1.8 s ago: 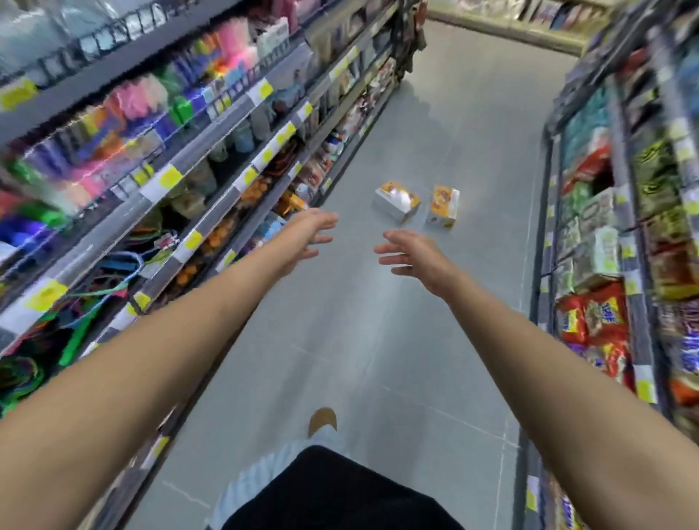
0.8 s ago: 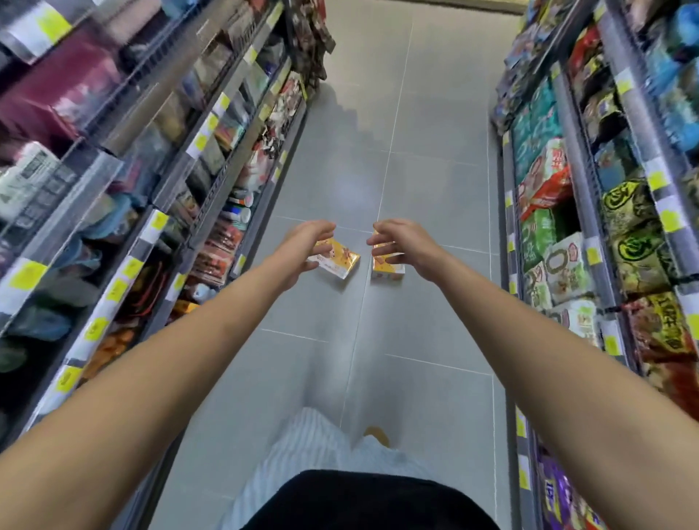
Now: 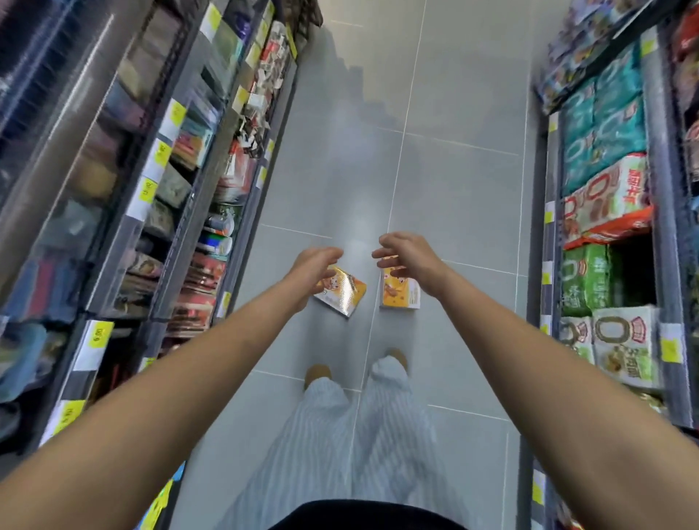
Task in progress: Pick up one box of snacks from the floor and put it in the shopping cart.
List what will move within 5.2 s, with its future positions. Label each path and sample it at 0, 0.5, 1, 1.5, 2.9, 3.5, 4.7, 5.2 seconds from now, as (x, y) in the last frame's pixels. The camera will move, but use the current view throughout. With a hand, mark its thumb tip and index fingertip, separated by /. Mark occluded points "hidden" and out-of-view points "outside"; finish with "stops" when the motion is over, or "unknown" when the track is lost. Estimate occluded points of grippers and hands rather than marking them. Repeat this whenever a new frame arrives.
yellow and white snack box: (341, 292) (341, 292) (341, 292) (331, 286) (287, 265) (201, 498) outside hidden
left hand: (340, 250)/(340, 251) (335, 242)/(334, 247) (326, 276)/(312, 287) (330, 290)/(325, 293) (275, 275)/(276, 277) (198, 529)/(206, 516) outside unknown
right hand: (380, 241)/(377, 244) (360, 228)/(358, 227) (341, 260)/(347, 254) (334, 277)/(337, 276) (299, 250)/(300, 244) (202, 455)/(200, 442) outside unknown

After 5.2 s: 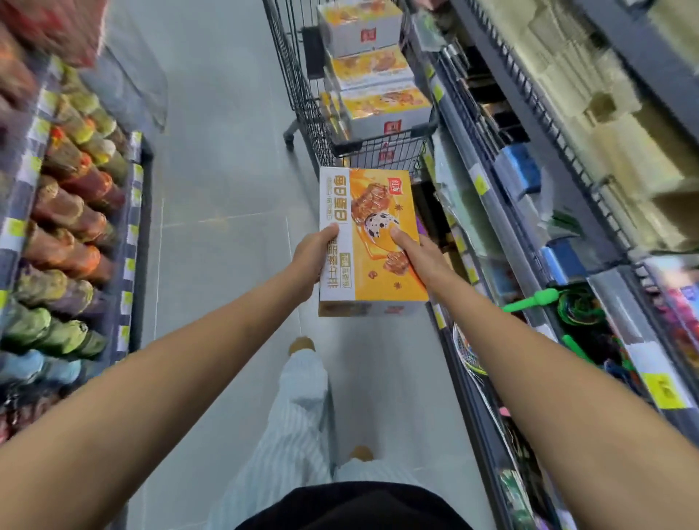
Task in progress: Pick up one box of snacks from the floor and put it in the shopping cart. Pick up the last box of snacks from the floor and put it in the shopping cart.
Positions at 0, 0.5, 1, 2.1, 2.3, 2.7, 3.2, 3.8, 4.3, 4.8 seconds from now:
yellow and white snack box: (371, 235) (339, 79) (368, 22) (364, 7) (363, 10) outside outside hidden hidden hidden
left hand: (336, 228)/(348, 240) (321, 91)/(329, 109) (349, 42)/(345, 60) (336, 47)/(340, 51) (333, 48)/(337, 58) (348, 28)/(345, 44) (351, 93)/(352, 113) (383, 337)/(386, 342) outside outside
right hand: (391, 225)/(395, 235) (364, 93)/(369, 119) (390, 46)/(401, 79) (377, 54)/(382, 79) (374, 54)/(377, 79) (376, 45)/(380, 55) (368, 135)/(369, 147) (347, 399)/(342, 391) outside outside

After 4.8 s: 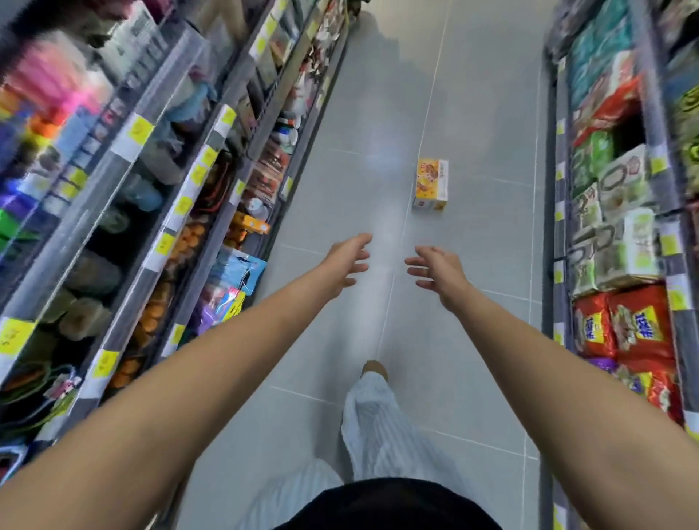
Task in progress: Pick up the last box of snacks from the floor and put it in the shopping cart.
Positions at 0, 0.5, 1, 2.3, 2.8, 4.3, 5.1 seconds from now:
yellow and white snack box: (431, 182) (431, 182) (431, 182) (431, 180) (431, 180) (401, 81) (287, 329)
left hand: (371, 235)/(370, 246) (426, 103)/(420, 121) (463, 42)/(463, 48) (426, 166)/(413, 175) (428, 167)/(424, 173) (387, 79)/(380, 98) (271, 357)/(279, 372)
right hand: (415, 248)/(413, 252) (461, 124)/(453, 130) (491, 57)/(490, 54) (443, 171)/(448, 178) (437, 174)/(438, 176) (408, 61)/(409, 65) (279, 306)/(279, 304)

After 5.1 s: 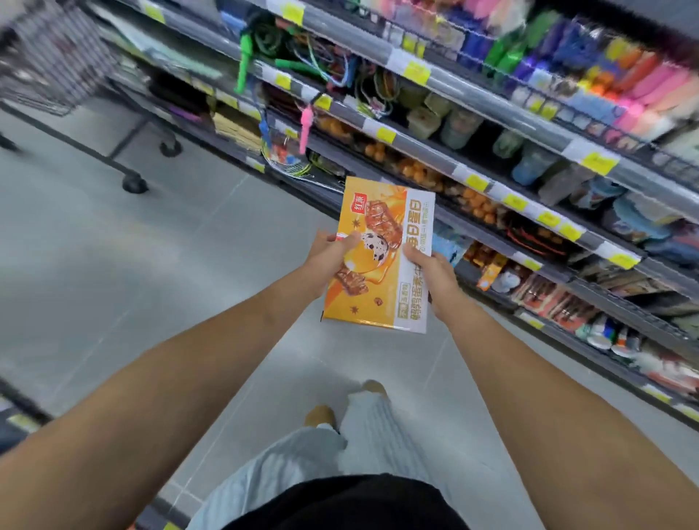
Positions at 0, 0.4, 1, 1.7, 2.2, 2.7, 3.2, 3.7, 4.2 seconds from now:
yellow and white snack box: (379, 255) (272, 177) (134, 94) outside outside outside outside outside outside
left hand: (359, 231)/(346, 238) (242, 159)/(239, 179) (93, 75)/(108, 109) outside outside outside outside outside outside
right hand: (401, 249)/(404, 253) (284, 161)/(293, 170) (136, 74)/(150, 84) outside outside outside outside outside outside/(67, 7)

